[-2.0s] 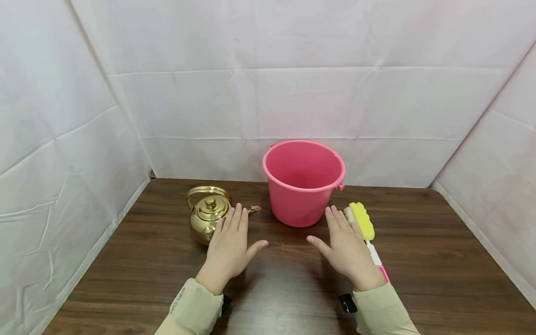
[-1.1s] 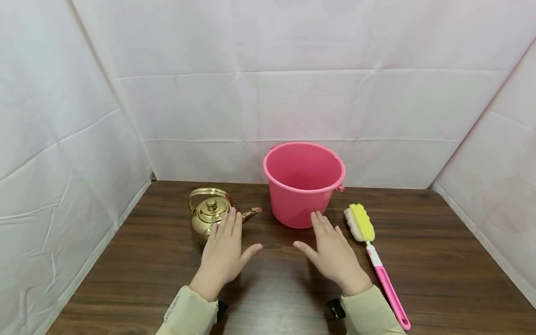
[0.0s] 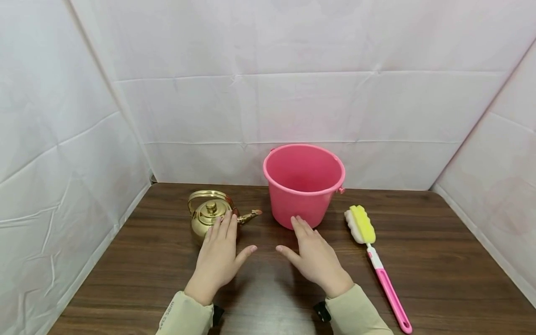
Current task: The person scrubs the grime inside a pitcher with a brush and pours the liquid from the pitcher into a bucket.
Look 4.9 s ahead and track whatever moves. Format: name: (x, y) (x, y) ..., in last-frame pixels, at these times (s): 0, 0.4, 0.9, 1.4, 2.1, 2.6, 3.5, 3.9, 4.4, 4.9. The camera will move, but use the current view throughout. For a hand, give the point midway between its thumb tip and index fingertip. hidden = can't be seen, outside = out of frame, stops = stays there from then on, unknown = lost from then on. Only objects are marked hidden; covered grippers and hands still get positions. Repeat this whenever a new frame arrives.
right hand: (286, 230) (281, 230) (274, 230) (267, 230) (255, 230) (247, 233) (238, 233) (233, 231) (229, 230) (225, 228)

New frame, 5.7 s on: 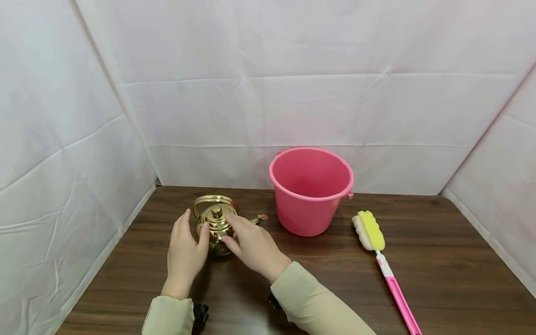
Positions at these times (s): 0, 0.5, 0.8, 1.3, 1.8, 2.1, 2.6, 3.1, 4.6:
left hand: (203, 214) (200, 209) (198, 207) (200, 205) stops
right hand: (228, 224) (224, 220) (220, 219) (214, 217) (213, 213) (212, 212) (214, 211) stops

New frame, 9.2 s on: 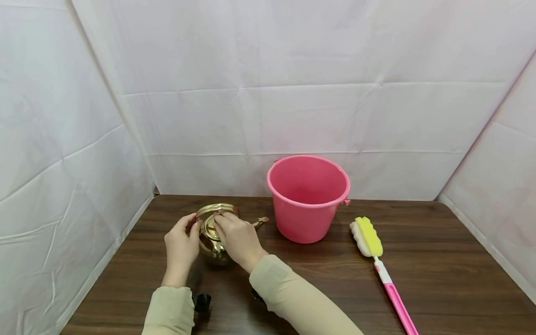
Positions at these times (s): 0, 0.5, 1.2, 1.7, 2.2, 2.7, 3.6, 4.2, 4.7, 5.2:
gold teapot lid with knob: (216, 225) (219, 226) (220, 230) (221, 233) (225, 238) (233, 239) (244, 242) (249, 241) (255, 243) (262, 244)
right hand: (218, 219) (220, 220) (221, 224) (223, 227) (229, 230) (235, 232) (247, 232) (252, 233) (258, 235) (265, 236)

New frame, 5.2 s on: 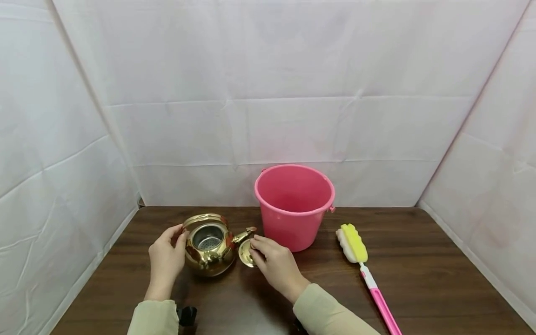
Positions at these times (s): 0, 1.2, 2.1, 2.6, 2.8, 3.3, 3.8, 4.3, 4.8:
gold teapot lid with knob: (250, 252) (271, 253) (280, 257) (287, 258) (289, 258) (294, 259) (298, 263) (302, 262) (304, 263)
right hand: (253, 244) (273, 244) (282, 246) (288, 247) (289, 247) (294, 247) (298, 252) (303, 250) (304, 253)

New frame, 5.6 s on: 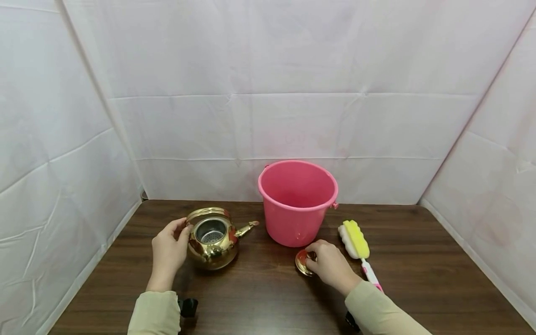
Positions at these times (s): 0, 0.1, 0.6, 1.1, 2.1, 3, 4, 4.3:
right hand: (307, 253) (307, 253) (306, 255) (306, 256) (297, 250) (284, 245) (278, 246) (275, 246)

